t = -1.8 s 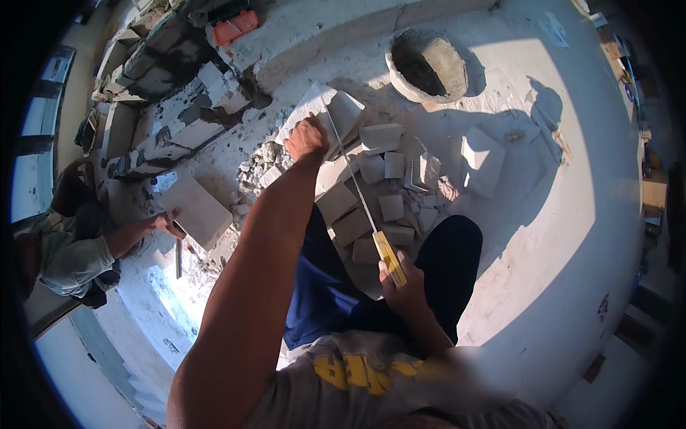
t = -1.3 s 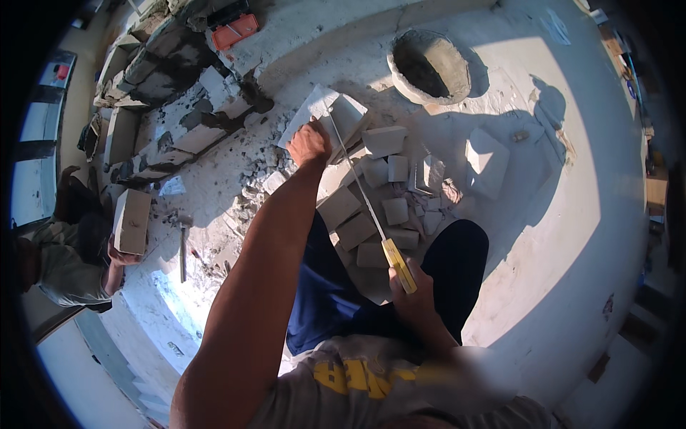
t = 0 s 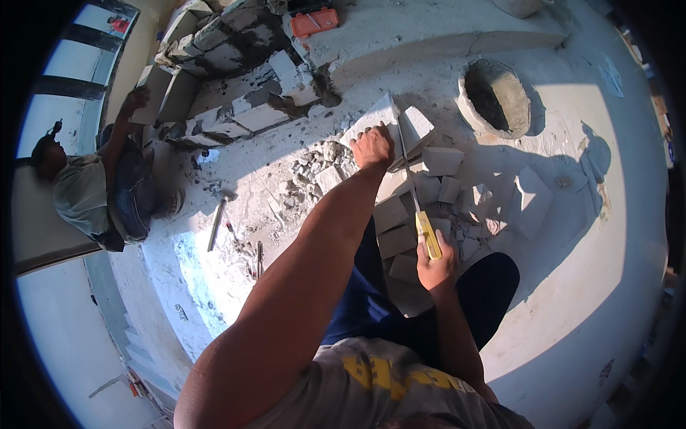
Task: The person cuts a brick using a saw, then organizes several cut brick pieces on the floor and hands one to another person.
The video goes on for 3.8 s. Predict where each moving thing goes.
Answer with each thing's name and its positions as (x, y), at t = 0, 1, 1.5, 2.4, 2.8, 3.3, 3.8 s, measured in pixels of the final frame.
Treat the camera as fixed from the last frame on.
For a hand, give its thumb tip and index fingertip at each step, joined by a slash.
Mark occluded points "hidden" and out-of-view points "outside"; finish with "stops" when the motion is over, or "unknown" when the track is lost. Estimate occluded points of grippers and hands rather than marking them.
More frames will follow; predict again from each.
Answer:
hand saw with yellow handle: (414, 193) (406, 197) (408, 214) (406, 185) (405, 181) (406, 205) (404, 180)
left hand: (384, 135)/(378, 140) (374, 130)/(370, 139) (373, 126)/(367, 137) (379, 128)/(372, 141) (377, 123)/(371, 137) stops
right hand: (419, 239)/(431, 233) (410, 249)/(418, 243) (410, 271)/(421, 261) (411, 230)/(421, 224) (412, 232)/(423, 227) (409, 259)/(420, 250) (405, 221)/(413, 214)

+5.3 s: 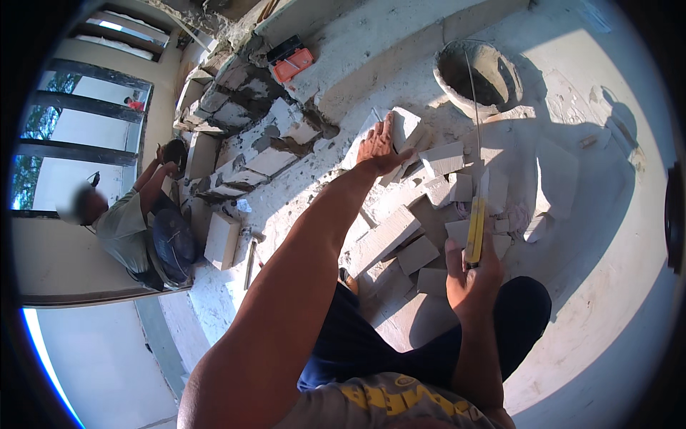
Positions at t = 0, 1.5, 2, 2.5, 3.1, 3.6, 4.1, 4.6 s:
hand saw with yellow handle: (479, 166) (451, 137) stops
white wedge-shaped brick piece: (404, 129) (252, 118) (262, 128) (260, 117) stops
white angled brick piece: (357, 227) (357, 227) (357, 227) (357, 227) (336, 186) (241, 123) (227, 145) (220, 148)
left hand: (413, 154)/(386, 113) (250, 116)/(241, 118) (265, 123)/(255, 128) (258, 110)/(257, 113) (329, 192)/(309, 168) (230, 111)/(229, 123) (226, 137)/(215, 138) (207, 139)/(208, 136)
right hand: (452, 246)/(478, 219) (389, 161)/(399, 136) (392, 166)/(406, 141) (385, 162)/(397, 136) (390, 162)/(402, 136) (395, 163)/(404, 137) (399, 169)/(405, 139) (398, 169)/(407, 140)

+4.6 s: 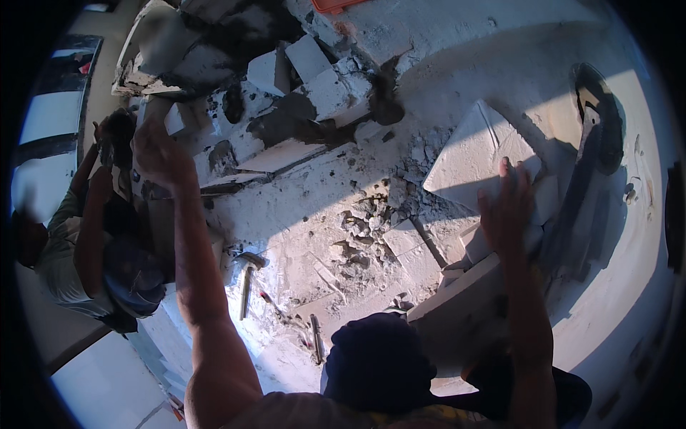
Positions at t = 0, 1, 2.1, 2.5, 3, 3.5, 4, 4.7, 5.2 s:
long white brick slab: (459, 300) (471, 295) (581, 293) (578, 281) hidden hidden hidden (561, 283) (561, 283)
white rectangular brick piece: hidden hidden hidden hidden (581, 282) (582, 288) (590, 280) (576, 234) (576, 233)
broken white brick chunk: hidden hidden (578, 241) (573, 232) (580, 228) (579, 253) (556, 270) (505, 266) hidden
left hand: (161, 119)/(163, 112) (436, 319)/(441, 276) (568, 253)/(592, 206) (587, 229)/(571, 183) (600, 214)/(568, 182) (597, 224)/(588, 220) (574, 271)/(563, 231) (498, 284)/(492, 280) (429, 298)/(410, 284)
right hand: (485, 194)/(509, 163) (489, 295)/(468, 268) (566, 298)/(562, 288) (562, 291)/(565, 280) (577, 293)/(595, 279) (582, 296)/(594, 284) (585, 286)/(601, 281) (576, 241)/(589, 220) (571, 252)/(587, 217)

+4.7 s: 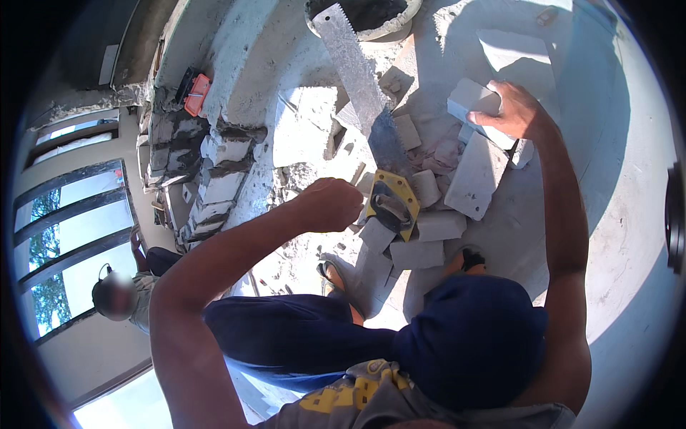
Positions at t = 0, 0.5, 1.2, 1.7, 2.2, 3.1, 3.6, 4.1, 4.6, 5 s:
white rectangular brick piece: (480, 110) (479, 109) (343, 174) (272, 205) (215, 180) (206, 169) (217, 172) (207, 169) stops
left hand: (357, 210)/(345, 208) (324, 243)/(311, 236) (303, 193)/(344, 179) (269, 200)/(275, 194) (272, 216)/(263, 214) (280, 218)/(268, 215) (279, 220)/(268, 217) (276, 216)/(267, 212) (272, 218)/(263, 215) (311, 236)/(277, 206)
right hand: (473, 118)/(494, 83) (483, 134)/(487, 82) (365, 204)/(357, 139) (288, 229)/(272, 183) (228, 192)/(226, 155) (213, 177)/(213, 162) (225, 171)/(224, 164) (267, 184)/(264, 175) (329, 210)/(286, 204) (306, 214)/(294, 183)

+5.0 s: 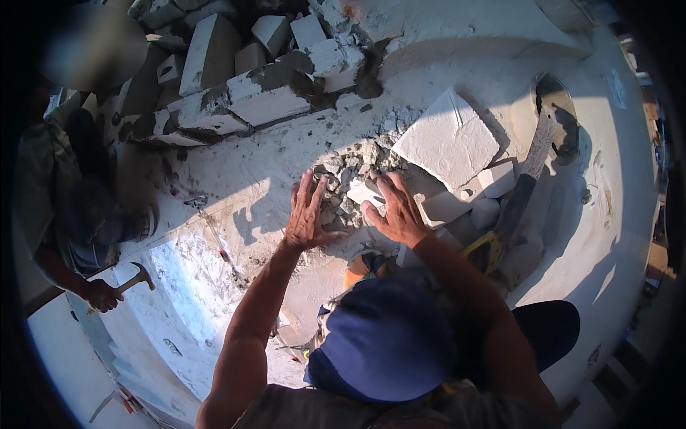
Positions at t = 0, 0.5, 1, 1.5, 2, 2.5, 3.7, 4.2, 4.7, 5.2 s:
handful of rubble with flat brick shard: (354, 193) (357, 171) (365, 176) (278, 22) hidden hidden hidden hidden hidden hidden
handful of small rubble: hidden hidden (364, 123) (364, 123) (364, 123) (341, 174) (302, 17) hidden hidden hidden
short white brick block: (496, 178) (496, 178) (496, 178) (496, 178) (496, 178) (496, 178) (496, 178) (490, 177) (498, 176) (510, 119)
flat white brick piece: (447, 205) (447, 205) (447, 205) (447, 205) (447, 205) (447, 205) hidden (449, 209) (424, 214) (454, 145)
left hand: (346, 235)/(325, 177) (352, 179)/(338, 146) (340, 174)/(352, 156) (256, 28)/(226, 28) (383, 215)/(339, 177) (358, 173)/(317, 142) outside (438, 226)/(429, 196) (394, 242)/(390, 206) (434, 171)/(424, 131)
right hand: (366, 213)/(380, 172) (355, 175)/(373, 148) (388, 170)/(378, 160) (346, 12)/(352, 8) (346, 127)/(363, 98) (371, 159)/(376, 134) outside (470, 182)/(490, 162) (502, 173)/(511, 163) (498, 150)/(528, 127)

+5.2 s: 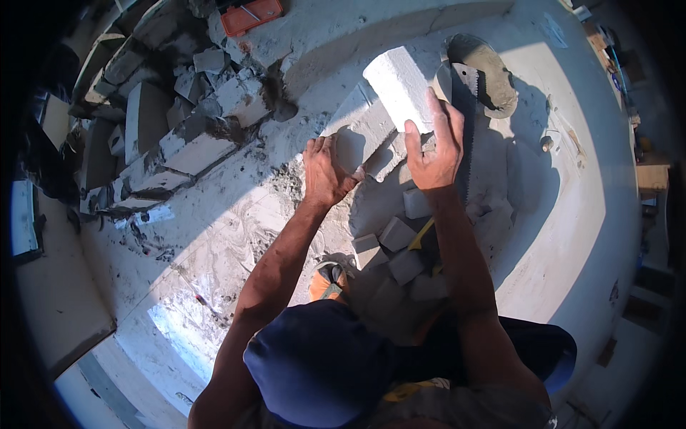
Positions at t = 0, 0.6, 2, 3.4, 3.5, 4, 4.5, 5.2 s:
short white brick block: (402, 89) (370, 124) (428, 97) (346, 142) (310, 160) (102, 170) (110, 124) hidden
flat white brick piece: (367, 137) (351, 148) (380, 115) hidden hidden hidden hidden hidden
left hand: (362, 169)/(341, 134) (364, 164)/(328, 124) (389, 135)/(358, 101) (264, 129)/(267, 126) (294, 166)/(293, 155) (107, 170)/(101, 177) (102, 126)/(93, 130) (142, 168)/(125, 168)
right hand: (408, 125)/(429, 90) (380, 148)/(383, 115) (425, 120)/(447, 97) (366, 165)/(371, 147) (335, 182)/(340, 158) (317, 202)/(313, 174) (339, 205)/(338, 175) (294, 226)/(285, 196)

